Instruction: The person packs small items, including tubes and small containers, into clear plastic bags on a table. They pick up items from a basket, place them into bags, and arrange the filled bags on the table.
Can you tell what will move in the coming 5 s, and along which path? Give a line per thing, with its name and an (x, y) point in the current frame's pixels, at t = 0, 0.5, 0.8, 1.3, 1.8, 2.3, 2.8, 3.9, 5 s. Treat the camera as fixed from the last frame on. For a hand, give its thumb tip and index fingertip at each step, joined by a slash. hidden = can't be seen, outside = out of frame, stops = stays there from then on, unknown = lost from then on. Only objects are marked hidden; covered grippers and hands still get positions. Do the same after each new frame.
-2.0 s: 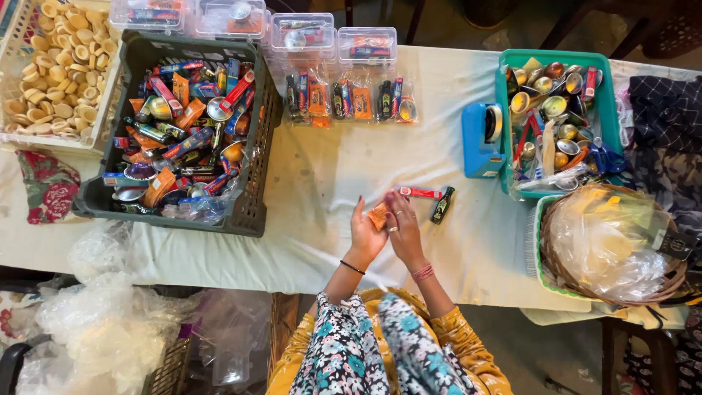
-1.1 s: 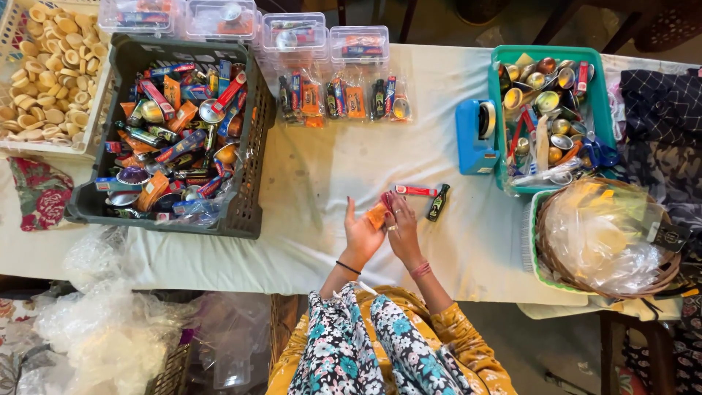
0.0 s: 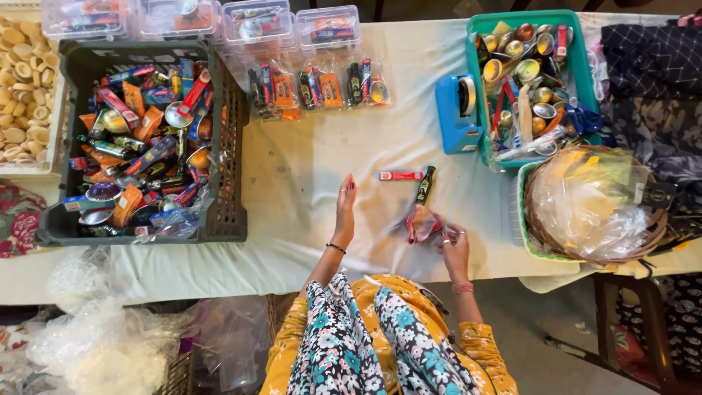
red and blue toothpaste box: (401, 176) (401, 176) (401, 176) (367, 188) (368, 180) stops
small dark bottle: (424, 185) (424, 185) (424, 185) (388, 177) (395, 182) stops
crumpled red-pink cloth: (422, 224) (422, 224) (422, 224) (422, 224) (425, 231) (440, 228) (432, 218) stops
left hand: (350, 186)/(350, 174) (359, 236)/(346, 211) (350, 248)/(343, 226) (348, 245)/(342, 225) (346, 243)/(340, 223) (345, 241)/(341, 221) (344, 240)/(338, 221) (344, 239)/(338, 221) (355, 229)/(353, 221)
right hand: (442, 233)/(446, 227) (444, 225)/(453, 213) (409, 196)/(426, 174) (356, 215)/(377, 173) (426, 226)/(428, 206) (449, 225)/(448, 213) (539, 196)/(539, 187) (549, 188)/(553, 190) (571, 192)/(571, 200)

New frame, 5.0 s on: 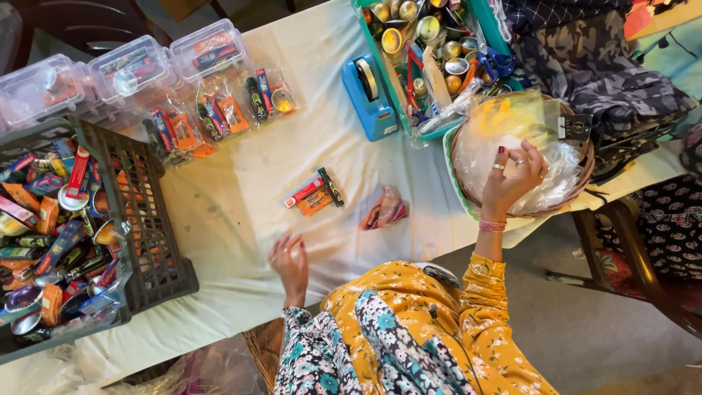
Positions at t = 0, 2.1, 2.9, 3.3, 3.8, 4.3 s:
clear plastic bag with yellow print: hidden hidden (497, 139) (483, 145) (363, 186) (317, 205)
left hand: (302, 244)/(298, 236) outside/(461, 393) (484, 166)/(487, 148) (463, 160)/(466, 159) (321, 180)/(329, 174) (283, 229)/(290, 217)
right hand: (501, 148)/(504, 155) (507, 141)/(498, 150) (489, 169)/(500, 157) (492, 172)/(503, 158) (434, 167)/(449, 156) (341, 186)/(339, 182)

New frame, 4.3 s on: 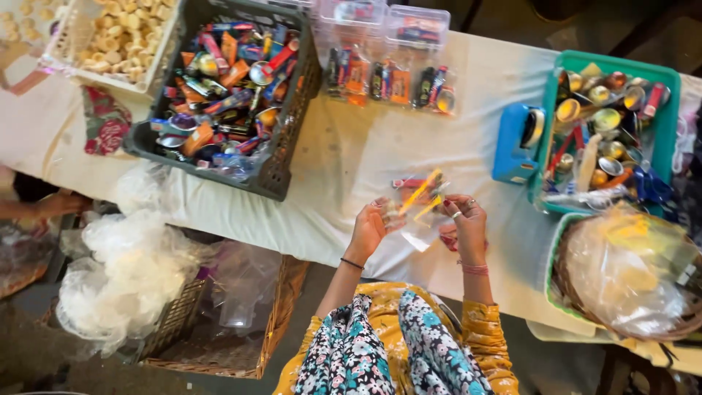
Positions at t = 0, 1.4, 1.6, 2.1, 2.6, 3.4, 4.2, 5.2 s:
small dark bottle: (440, 190) (440, 190) (437, 191) (453, 192) (433, 191) (409, 199) (394, 204) (385, 210)
clear plastic bag with yellow print: (418, 204) (376, 193) (376, 194) (392, 193) (397, 196) (398, 206) stops
left hand: (377, 206)/(389, 199) (374, 186)/(380, 188) (379, 190)/(383, 189) (385, 198)/(387, 195) (391, 206)/(392, 203) (402, 217)/(401, 212) (406, 217)/(412, 212) (399, 209)/(406, 207)
right hand: (450, 202)/(450, 198) (437, 203)/(445, 190) (429, 197)/(440, 177) (441, 188)/(465, 182) (418, 187)/(453, 166) (421, 188)/(427, 176) (412, 189)/(418, 189) (411, 191)/(413, 188)

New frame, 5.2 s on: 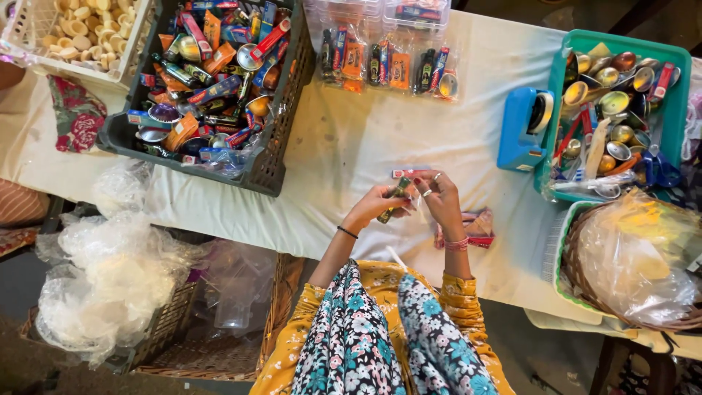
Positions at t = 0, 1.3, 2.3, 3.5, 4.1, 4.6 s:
red and blue toothpaste box: (412, 173) (441, 160) (444, 171) (443, 182) (453, 174) (462, 173)
small dark bottle: (393, 201) (379, 189) (379, 185) (387, 198) (386, 191) (382, 190)
clear plastic bag with yellow print: (405, 201) (390, 182) (395, 189) (401, 198) stops
left hand: (406, 199)/(412, 197) (391, 182)/(395, 181) (395, 192)/(393, 189) (403, 201)/(408, 196) (403, 201)/(401, 197) (398, 199)/(397, 195)
right hand: (417, 181)/(418, 178) (448, 180)/(455, 170) (456, 176)/(467, 163) (453, 177)/(460, 158) (463, 173)/(481, 160) (476, 172)/(497, 160)

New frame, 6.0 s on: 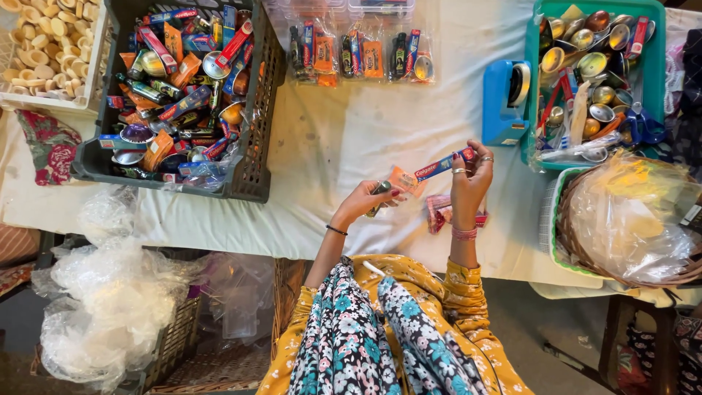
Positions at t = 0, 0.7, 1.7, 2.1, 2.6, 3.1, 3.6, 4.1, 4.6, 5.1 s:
orange sachet: (406, 181) (406, 181) (406, 181) (406, 181) (406, 181) (406, 181) (406, 179) (440, 166) (426, 153) (427, 154)
red and blue toothpaste box: (444, 165) (411, 181) (391, 205) (391, 203) (393, 198) (383, 180) (376, 175) (379, 184) (386, 196) (387, 197)
small dark bottle: (377, 197) (380, 202) (378, 201) (378, 201) (377, 195) (373, 183) (364, 180) (366, 186) (374, 193) (376, 193)
clear plastic bag with yellow print: (393, 194) (395, 199) (392, 197) (392, 198) (396, 191) (386, 174) (380, 170) (385, 177) (392, 194) (393, 194)
left hand: (394, 192)/(401, 192) (390, 182)/(401, 189) (397, 190)/(395, 182) (388, 177)/(394, 179) (395, 192)/(397, 191) (382, 176)/(384, 168) (375, 169)/(376, 158) (380, 181)/(382, 172) (392, 196)/(392, 187) (393, 197)/(393, 187)
right hand: (456, 155)/(468, 142) (419, 171)/(426, 148) (406, 171)/(407, 174) (394, 196)/(398, 175) (421, 164)/(430, 162) (399, 190)/(400, 186) (408, 188)/(414, 161) (451, 162)/(442, 157) (438, 162)/(439, 150) (432, 164)/(455, 143)

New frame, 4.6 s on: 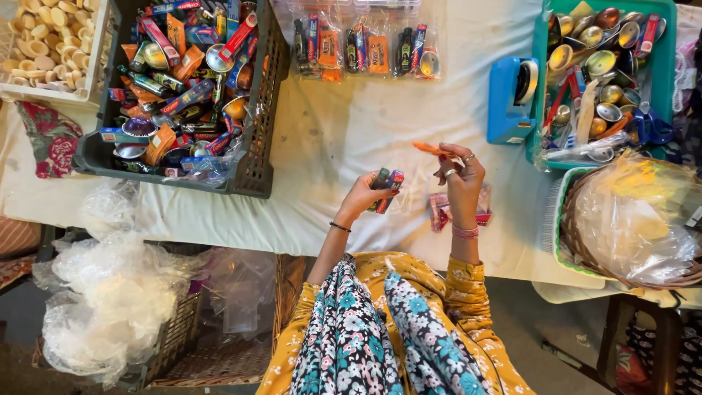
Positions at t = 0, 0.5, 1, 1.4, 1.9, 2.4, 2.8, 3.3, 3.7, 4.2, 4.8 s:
orange sachet: (432, 149) (434, 151) (416, 183) (409, 185) (401, 175) (392, 168) (408, 166) (434, 51) stops
red and blue toothpaste box: (389, 192) (390, 193) (393, 195) (392, 193) (383, 179) (377, 168) (392, 170) (421, 47) (416, 50) stops
small dark bottle: (377, 189) (379, 189) (382, 190) (380, 188) (369, 176) (366, 172) (381, 174) (410, 48) (403, 53) stops
clear plastic bag with yellow print: (396, 190) (397, 190) (399, 193) (399, 189) (387, 174) (379, 167) (396, 166) (426, 43) (420, 48) stops
left hand: (396, 193)/(395, 183) (397, 193)/(396, 183) (399, 197)/(398, 188) (396, 194)/(398, 184) (383, 180)/(384, 166) (375, 173)/(372, 153) (385, 193)/(386, 181) (409, 70)/(399, 55) (382, 92)/(377, 81) (326, 212)/(323, 203) (244, 99)/(234, 82)
right hand: (443, 158)/(444, 146) (437, 160)/(461, 140) (425, 177)/(418, 171) (421, 174)/(420, 162) (416, 178)/(412, 159) (413, 178)/(410, 174) (426, 172)/(431, 161) (447, 70)/(449, 66) (455, 105)/(465, 99) (422, 200)/(430, 179) (421, 208)/(428, 190)

